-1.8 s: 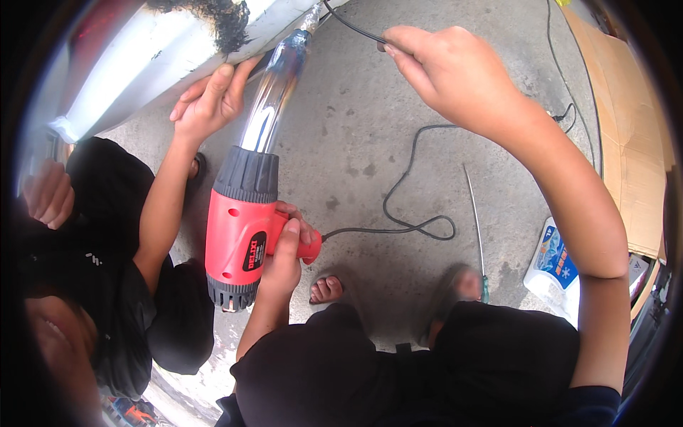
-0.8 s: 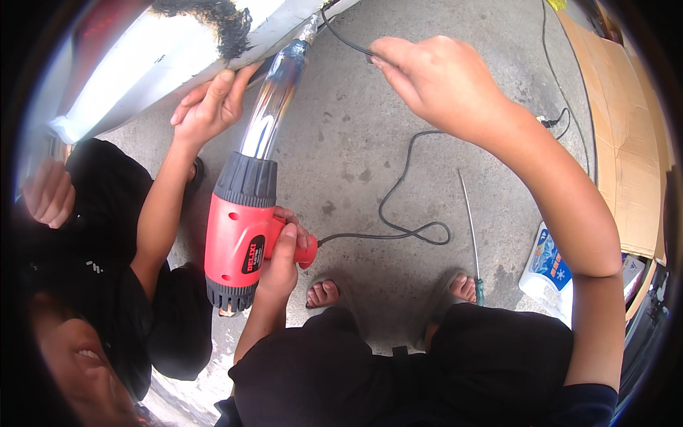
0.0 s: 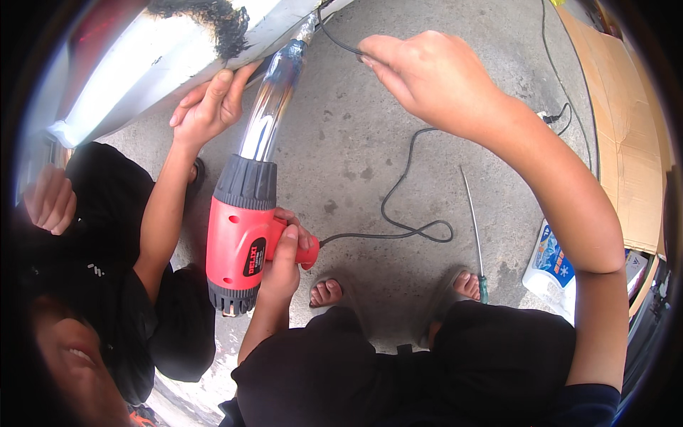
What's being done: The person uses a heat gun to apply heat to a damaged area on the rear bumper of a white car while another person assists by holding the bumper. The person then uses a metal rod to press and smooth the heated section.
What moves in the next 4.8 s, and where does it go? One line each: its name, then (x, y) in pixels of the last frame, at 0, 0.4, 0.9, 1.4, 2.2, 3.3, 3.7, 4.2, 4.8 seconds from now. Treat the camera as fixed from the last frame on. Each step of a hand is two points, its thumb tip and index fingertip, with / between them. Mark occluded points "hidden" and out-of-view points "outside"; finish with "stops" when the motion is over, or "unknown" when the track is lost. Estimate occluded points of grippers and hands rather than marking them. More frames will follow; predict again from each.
black plastic welding rod: (354, 50) (355, 48) (360, 42) (361, 41) (357, 38) (354, 36) stops
right hand: (371, 63)/(369, 52) (374, 61)/(370, 48) (377, 55)/(372, 43) (378, 53)/(374, 41) (373, 49)/(369, 37) (371, 47)/(368, 35) (368, 49)/(364, 37) (366, 49)/(367, 38) (370, 48)/(377, 48)

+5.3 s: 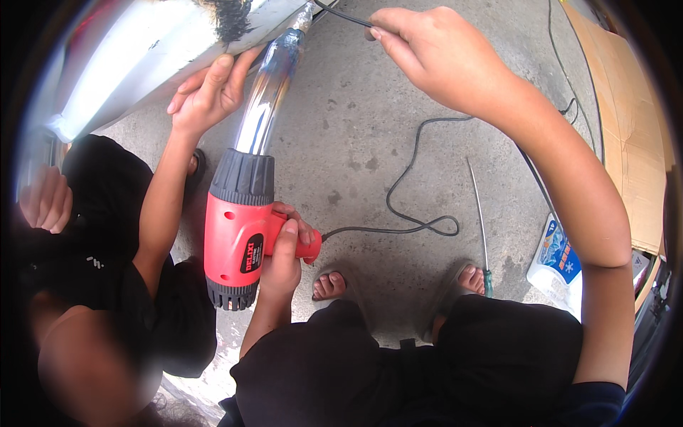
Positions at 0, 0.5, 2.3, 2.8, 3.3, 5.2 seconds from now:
right hand: (384, 34)/(389, 34) (381, 34)/(386, 32) (374, 38)/(368, 27) (373, 37)/(368, 27) (370, 38)/(366, 27) (372, 33)/(386, 39)

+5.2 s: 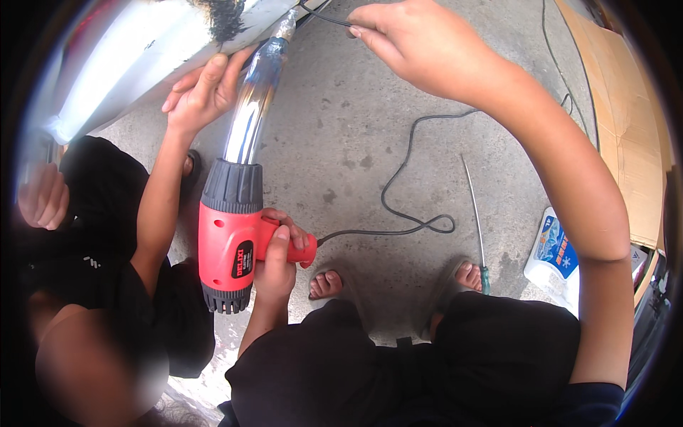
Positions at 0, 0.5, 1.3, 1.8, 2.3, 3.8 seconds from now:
black plastic welding rod: (344, 23) (339, 26) (334, 29) (340, 23) (347, 24) (332, 32)
right hand: (363, 30)/(378, 36) (357, 32)/(368, 38) (352, 36)/(358, 37) (355, 31)/(377, 40) (368, 29)/(384, 33) (353, 34)/(350, 33)

